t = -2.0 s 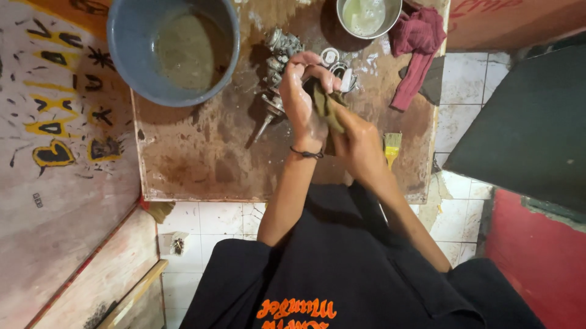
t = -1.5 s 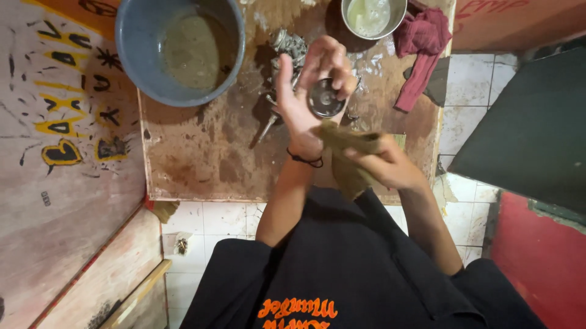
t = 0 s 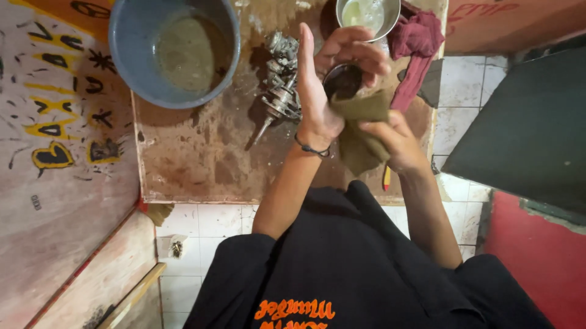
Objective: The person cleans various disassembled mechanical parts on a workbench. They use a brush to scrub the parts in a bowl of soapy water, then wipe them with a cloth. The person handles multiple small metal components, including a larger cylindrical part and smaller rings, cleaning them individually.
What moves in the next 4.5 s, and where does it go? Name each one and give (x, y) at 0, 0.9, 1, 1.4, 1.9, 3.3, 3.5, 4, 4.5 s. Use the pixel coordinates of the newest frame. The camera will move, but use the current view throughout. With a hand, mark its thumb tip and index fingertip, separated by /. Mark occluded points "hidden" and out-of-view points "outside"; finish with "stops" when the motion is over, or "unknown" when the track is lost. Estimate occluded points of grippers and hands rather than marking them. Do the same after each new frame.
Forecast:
olive green cloth: (362, 128) (381, 55) (354, 68) (385, 34) (428, 13) (381, 25) (332, 67) (344, 45) (345, 55)
left hand: (296, 32)/(364, 46) (337, 37)/(356, 14) (315, 15)/outside (348, 15)/(343, 2) (385, 54)/(381, 22) (351, 13)/outside (309, 5)/outside (308, 10)/outside (314, 23)/(356, 1)
right hand: (368, 124)/(360, 122) (362, 97)/(364, 61) (344, 112)/(354, 74) (378, 72)/(374, 42) (410, 33)/(409, 24) (372, 72)/(372, 48) (347, 120)/(340, 87) (340, 95)/(340, 65) (343, 95)/(338, 71)

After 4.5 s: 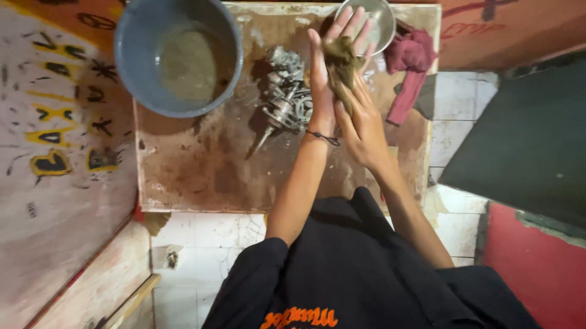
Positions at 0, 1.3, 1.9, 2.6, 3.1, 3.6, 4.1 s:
olive green cloth: (342, 64) (350, 103) (354, 108) (375, 108) (420, 112) (384, 92) (375, 111)
round dark metal cup with holes: hidden (340, 85) (349, 82) (362, 77) (353, 92) (363, 91) (375, 89)
left hand: (311, 33)/(352, 12) (323, 53)/(364, 48) (328, 56)/(374, 49) (339, 53)/(375, 49) (354, 71)/(365, 69) (359, 66)/(389, 67) (354, 69)/(393, 60)
right hand: (340, 103)/(335, 80) (353, 128)/(349, 117) (360, 134)/(356, 112) (379, 133)/(367, 110) (429, 114)/(424, 97) (371, 121)/(366, 94) (380, 127)/(362, 100)

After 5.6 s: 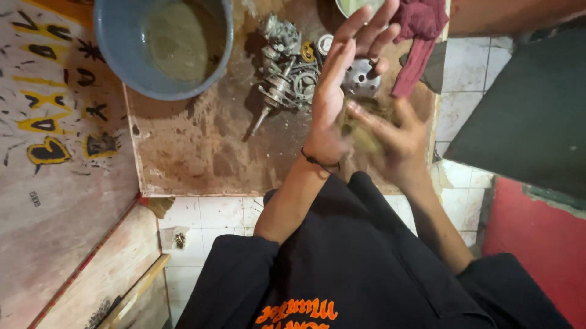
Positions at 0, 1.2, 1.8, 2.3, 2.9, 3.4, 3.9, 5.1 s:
olive green cloth: (364, 128) (435, 82) (404, 87) (363, 106) (364, 91) (366, 112) (411, 96) (384, 168)
round dark metal cup with holes: (361, 79) (395, 71) (346, 69) hidden hidden (343, 88) (364, 102) (309, 114)
yellow paintbrush with red tip: (396, 152) (396, 152) (396, 152) (396, 152) (396, 152) (396, 152) (396, 152) (388, 142)
left hand: (345, 41)/(363, 27) (385, 89)/(397, 39) (306, 46)/(358, 53) (328, 46)/(355, 84) (316, 55)/(365, 55) (308, 50)/(353, 80) (292, 45)/(351, 41) (316, 116)/(315, 109)
right hand: (375, 113)/(369, 90) (411, 81)/(426, 70) (406, 105)/(411, 73) (368, 130)/(360, 119) (369, 116)/(356, 76) (364, 122)/(352, 108) (413, 107)/(399, 91) (378, 156)/(394, 151)

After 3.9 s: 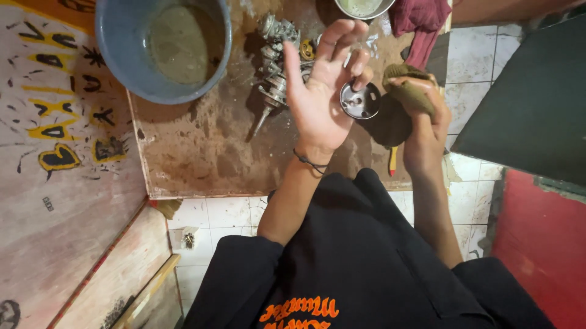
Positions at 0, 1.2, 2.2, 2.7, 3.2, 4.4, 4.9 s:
olive green cloth: (409, 91) (388, 165) (368, 96) (337, 111) (338, 93) (342, 63) (350, 41)
round dark metal cup with holes: (360, 100) (309, 113) (297, 118) (328, 96) (330, 80) hidden (323, 54)
yellow paintbrush with red tip: (394, 155) (391, 139) (329, 5) stops
left hand: (286, 44)/(345, 38) (315, 114)/(315, 107) (299, 119)/(300, 114) (318, 76)/(335, 79) (315, 56)/(340, 58) (301, 23)/(356, 35) (290, 19)/(339, 11)
right hand: (411, 103)/(396, 87) (382, 153)/(398, 148) (374, 89)/(374, 71) (333, 125)/(326, 103) (343, 120)/(332, 106) (353, 72)/(348, 66) (364, 62)/(358, 46)

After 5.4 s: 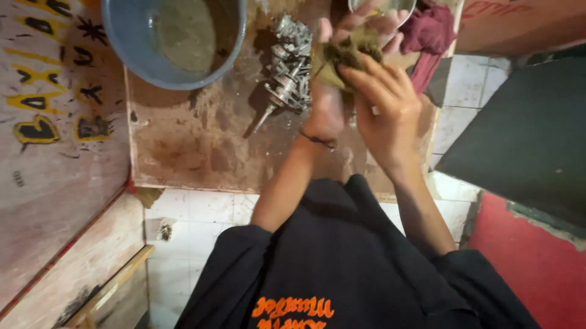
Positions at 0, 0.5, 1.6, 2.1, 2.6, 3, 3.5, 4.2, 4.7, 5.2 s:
olive green cloth: (346, 59) (343, 62) (364, 139) (388, 154) (349, 160) (336, 169) (360, 170) (365, 164) (367, 169) (383, 155)
round dark metal cup with holes: hidden hidden hidden (397, 139) (346, 148) (300, 161) (193, 142) stops
white scrub brush with black handle: (343, 88) (343, 88) (343, 88) (343, 88) (343, 88) (343, 88) (343, 88) (343, 88) (343, 88) (351, 97)
left hand: (303, 31)/(353, 11) (322, 53)/(365, 54) (367, 109)/(367, 95) (305, 141)/(309, 137) (295, 147)/(296, 142) (302, 161)/(300, 158) (189, 140)/(183, 140) (285, 110)/(281, 104) (348, 93)/(349, 68) (349, 110)/(344, 108)
right hand: (374, 92)/(364, 73) (355, 100)/(346, 81) (357, 132)/(360, 126) (396, 144)/(393, 142) (352, 149)/(347, 148) (333, 163)/(333, 165) (361, 162)/(361, 162) (367, 157)/(367, 158) (369, 163)/(367, 163) (387, 150)/(386, 147)

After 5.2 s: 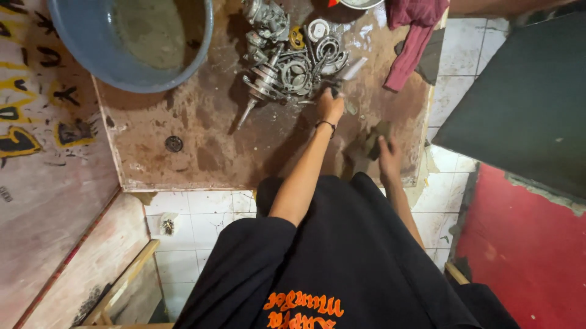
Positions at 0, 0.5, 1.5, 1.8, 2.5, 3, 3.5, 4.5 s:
olive green cloth: (377, 142) (385, 74) (369, 63) outside (425, 22) outside outside (345, 62)
white scrub brush with black handle: (342, 79) (400, 46) (365, 10) (390, 25) (386, 55) (411, 22) (315, 33) (289, 70)
left hand: (341, 93)/(335, 91) (366, 51)/(383, 44) (355, 25)/(366, 17) (374, 23)/(388, 39) (381, 40)/(401, 76) (370, 27)/(410, 2) (281, 38)/(328, 45) (243, 69)/(299, 70)
right hand: (382, 137)/(381, 133) (377, 97)/(380, 71) (372, 87)/(366, 71) (446, 33)/outside (438, 47)/(434, 13) (483, 0)/outside outside (372, 54)/(323, 62)

